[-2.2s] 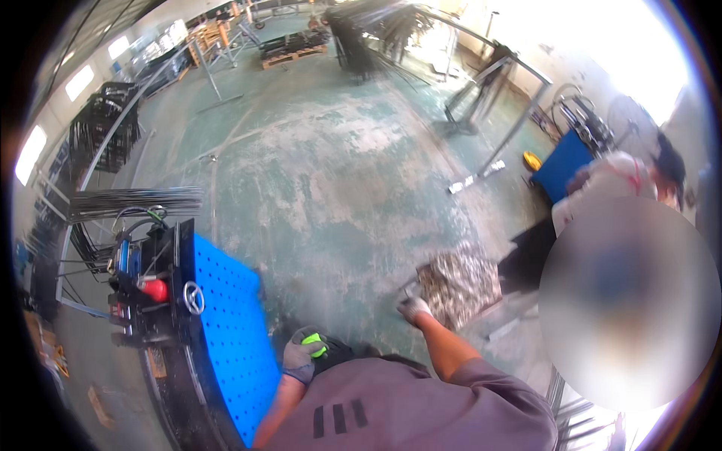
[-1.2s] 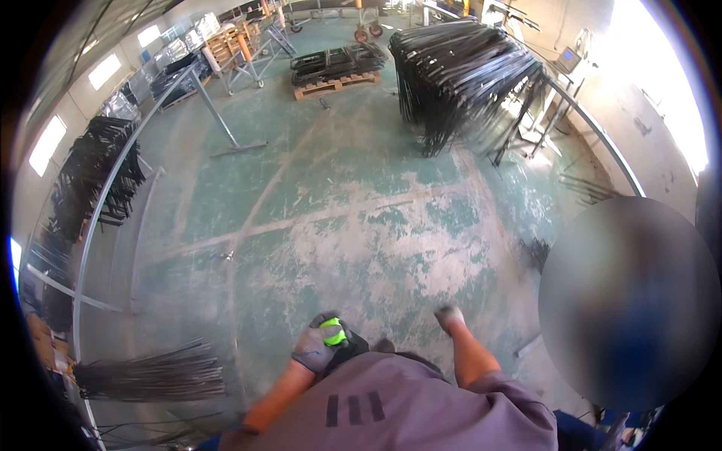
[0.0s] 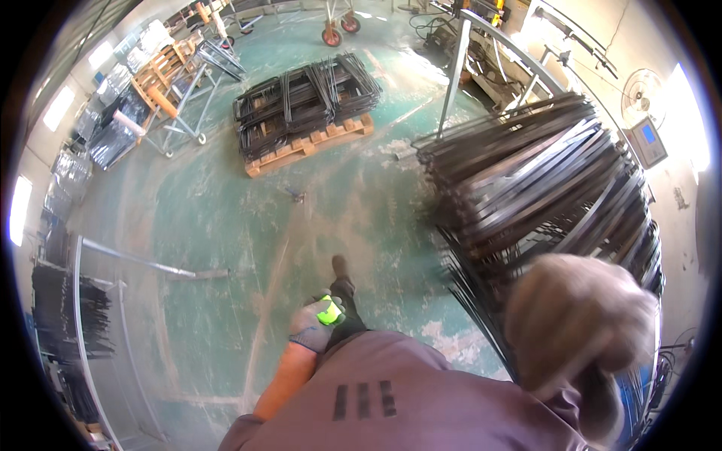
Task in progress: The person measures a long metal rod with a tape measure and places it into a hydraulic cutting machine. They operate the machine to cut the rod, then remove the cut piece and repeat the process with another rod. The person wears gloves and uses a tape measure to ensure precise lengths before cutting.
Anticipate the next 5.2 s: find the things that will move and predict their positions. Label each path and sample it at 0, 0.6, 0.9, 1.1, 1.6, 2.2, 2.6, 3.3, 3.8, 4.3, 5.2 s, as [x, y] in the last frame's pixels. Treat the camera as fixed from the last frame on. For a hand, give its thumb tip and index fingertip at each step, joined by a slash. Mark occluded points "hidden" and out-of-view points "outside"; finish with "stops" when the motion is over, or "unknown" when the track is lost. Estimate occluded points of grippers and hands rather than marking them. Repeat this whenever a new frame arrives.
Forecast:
green tape measure: [328, 310] [338, 126] [357, 83] [375, 72] [403, 42] [431, 29] [438, 30] [426, 37] [448, 43] [456, 39] [435, 7]
left hand: [325, 302]/[327, 293] [343, 119]/[347, 118] [363, 78]/[365, 82] [379, 68]/[381, 71] [407, 40]/[409, 43] [435, 28]/[436, 31] [441, 29]/[442, 31] [430, 38]/[428, 39] [450, 43]/[450, 46] [460, 42]/[458, 43] [436, 7]/[437, 5]
right hand: [563, 351]/[555, 357] outside outside [476, 29]/[490, 34] [487, 28]/[490, 34] [484, 22]/[490, 28] [476, 23]/[478, 27] [528, 30]/[531, 29] [550, 47]/[552, 50] [544, 44]/[545, 46] [436, 5]/[435, 8]

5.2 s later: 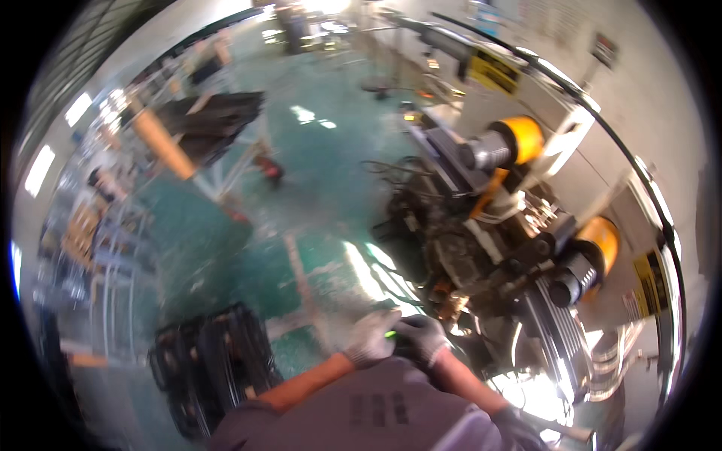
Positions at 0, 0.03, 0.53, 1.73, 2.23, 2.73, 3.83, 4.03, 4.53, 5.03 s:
green tape measure: [390, 335] [385, 331] [355, 244] [425, 149] [431, 147] [421, 136] [421, 131] [422, 132] [403, 135] [313, 145]
left hand: [393, 340]/[400, 314] [389, 337]/[393, 309] [360, 253]/[366, 238] [431, 159]/[431, 155] [437, 156]/[436, 151] [431, 142]/[428, 140] [429, 139]/[428, 136] [430, 140]/[428, 138] [408, 144]/[408, 141] [319, 149]/[317, 150]
right hand: [397, 328]/[393, 331] [390, 322]/[387, 326] [355, 246]/[361, 251] [552, 324]/[554, 325] [557, 318]/[559, 322] [560, 330]/[560, 332] [560, 329]/[560, 330] [560, 330]/[559, 333] [549, 328]/[541, 325] [397, 223]/[395, 228]

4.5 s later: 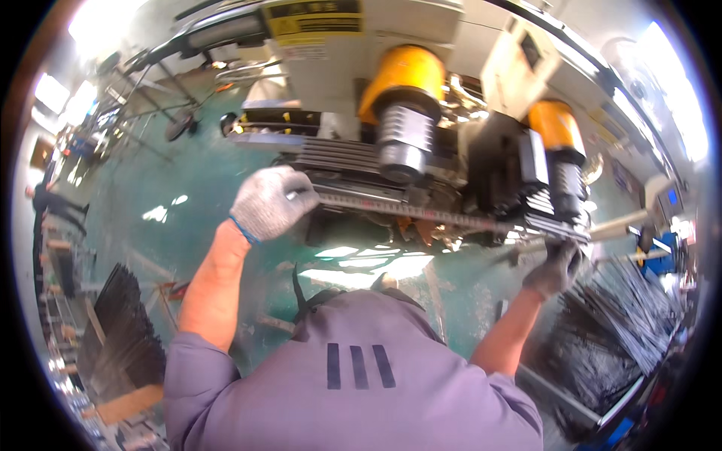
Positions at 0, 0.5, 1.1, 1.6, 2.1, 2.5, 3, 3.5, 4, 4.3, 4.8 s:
green tape measure: [293, 194] [207, 263] [183, 265] [189, 249] [187, 237] [186, 238] [186, 229] [180, 223] [187, 219] [202, 205] [320, 191]
left hand: [310, 199]/[305, 194] [216, 261]/[216, 262] [187, 255]/[191, 264] [191, 241]/[196, 248] [189, 231]/[191, 237] [188, 233]/[191, 239] [188, 222]/[192, 227] [183, 217]/[186, 223] [191, 218]/[192, 219] [209, 205]/[209, 203] [331, 192]/[327, 189]
right hand: [573, 240]/[562, 238] [353, 249]/[354, 253] [225, 164]/[236, 152] [237, 129]/[245, 123] [234, 132]/[240, 118] [241, 122]/[243, 124] [235, 124]/[241, 125] [213, 148]/[218, 148] [238, 183]/[244, 177] [426, 242]/[454, 231] [556, 246]/[556, 233]

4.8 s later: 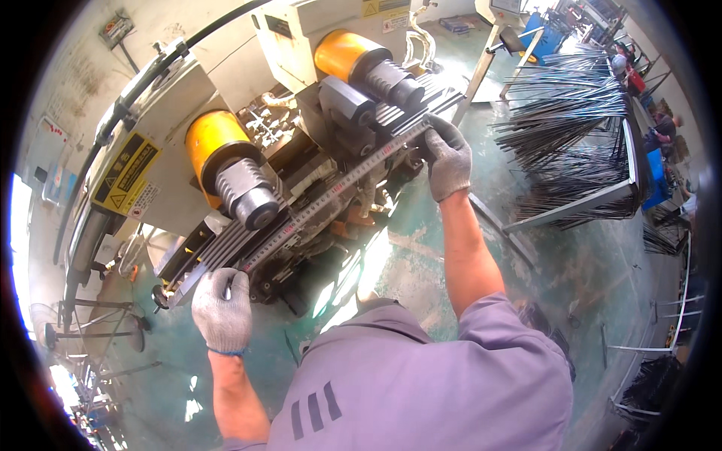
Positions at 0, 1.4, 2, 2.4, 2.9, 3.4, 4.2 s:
green tape measure: [230, 286] [215, 274] [226, 328] [241, 408] [253, 431] [236, 400] [216, 392]
black handwheel with crank handle: [160, 297] [160, 297] [160, 297] [160, 297] [160, 297] [167, 287] [175, 283]
left hand: [240, 277]/[237, 278] [227, 263]/[223, 267] [234, 323]/[229, 325] [242, 401]/[245, 404] [248, 427]/[258, 429] [232, 395]/[239, 396] [212, 387]/[220, 389]
right hand: [431, 128]/[422, 120] [430, 98]/[431, 97] [418, 159]/[413, 163] [276, 320]/[274, 298] [182, 321]/[172, 307] [167, 291]/[165, 282] [186, 303]/[188, 300]

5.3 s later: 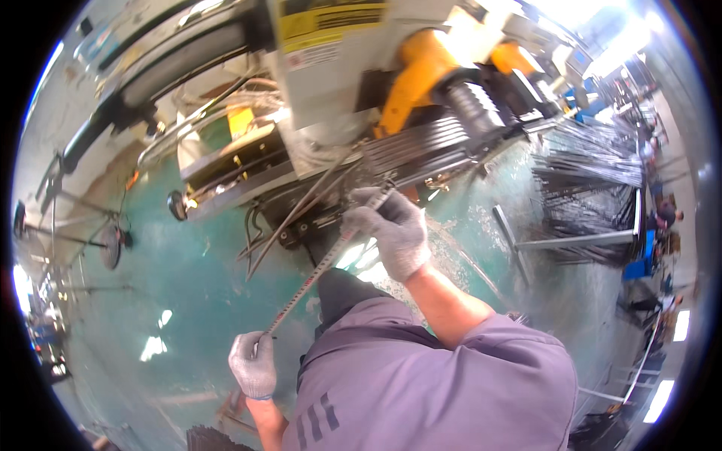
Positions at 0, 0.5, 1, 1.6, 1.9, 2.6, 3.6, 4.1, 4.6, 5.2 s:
green tape measure: [258, 343] [411, 233] [460, 188] [444, 188] [396, 192] [375, 187] [392, 171] [376, 199] [394, 162] [386, 158]
left hand: [264, 338]/[262, 337] [365, 244]/[361, 241] [399, 201]/[396, 198] [384, 196]/[382, 194] [387, 189]/[380, 190] [387, 183]/[371, 184] [408, 169]/[396, 172] [393, 191]/[385, 192] [410, 159]/[406, 157] [406, 159]/[402, 146]
right hand: [356, 209]/[354, 193] [553, 140]/[550, 132] [552, 121]/[548, 118] [546, 120]/[544, 119] [546, 120]/[545, 120] [547, 118]/[546, 118] [548, 121]/[547, 119] [547, 91]/[543, 88] outside outside

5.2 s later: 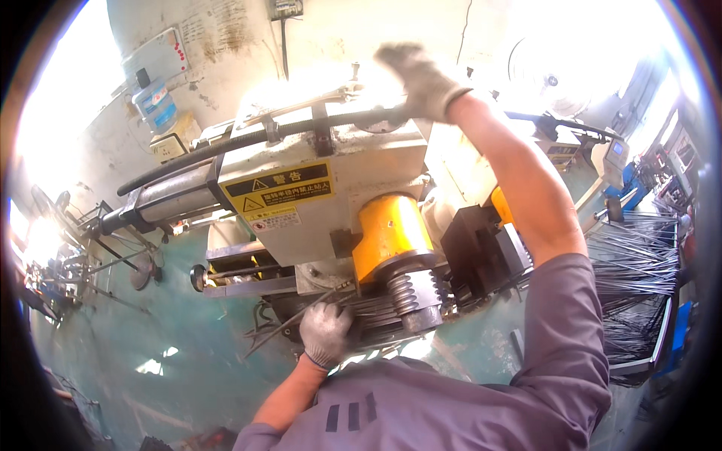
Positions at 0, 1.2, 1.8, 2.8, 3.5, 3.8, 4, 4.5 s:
right hand: [388, 88]/[384, 43] [385, 87]/[385, 45] [376, 79]/[374, 53] [373, 99]/[363, 70] [353, 97]/[353, 70] [349, 93]/[345, 62] [364, 58]/[358, 39] [332, 82]/[326, 71]

